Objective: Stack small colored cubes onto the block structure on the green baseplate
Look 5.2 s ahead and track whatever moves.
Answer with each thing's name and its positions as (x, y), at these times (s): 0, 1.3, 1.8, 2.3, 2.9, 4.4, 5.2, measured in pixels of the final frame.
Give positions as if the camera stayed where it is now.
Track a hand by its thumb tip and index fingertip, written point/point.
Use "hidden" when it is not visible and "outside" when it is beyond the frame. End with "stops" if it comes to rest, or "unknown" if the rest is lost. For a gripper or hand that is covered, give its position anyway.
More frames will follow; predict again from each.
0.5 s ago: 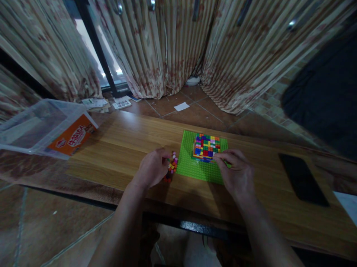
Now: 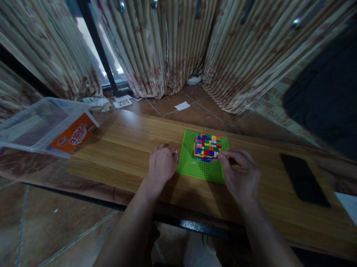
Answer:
small white cube: hidden hidden (195, 157) (204, 162) (219, 155) (216, 154) (216, 154)
left hand: (175, 153)/(176, 156) (170, 153)/(173, 157) (202, 155)/(196, 160) (209, 157)/(202, 170) (189, 149)/(186, 158) (187, 149)/(184, 157) (180, 159)/(181, 152)
right hand: (222, 155)/(219, 156) (228, 153)/(224, 154) (200, 169)/(196, 166) (207, 166)/(202, 165) (222, 156)/(218, 157) (217, 151)/(221, 147) (230, 149)/(228, 149)

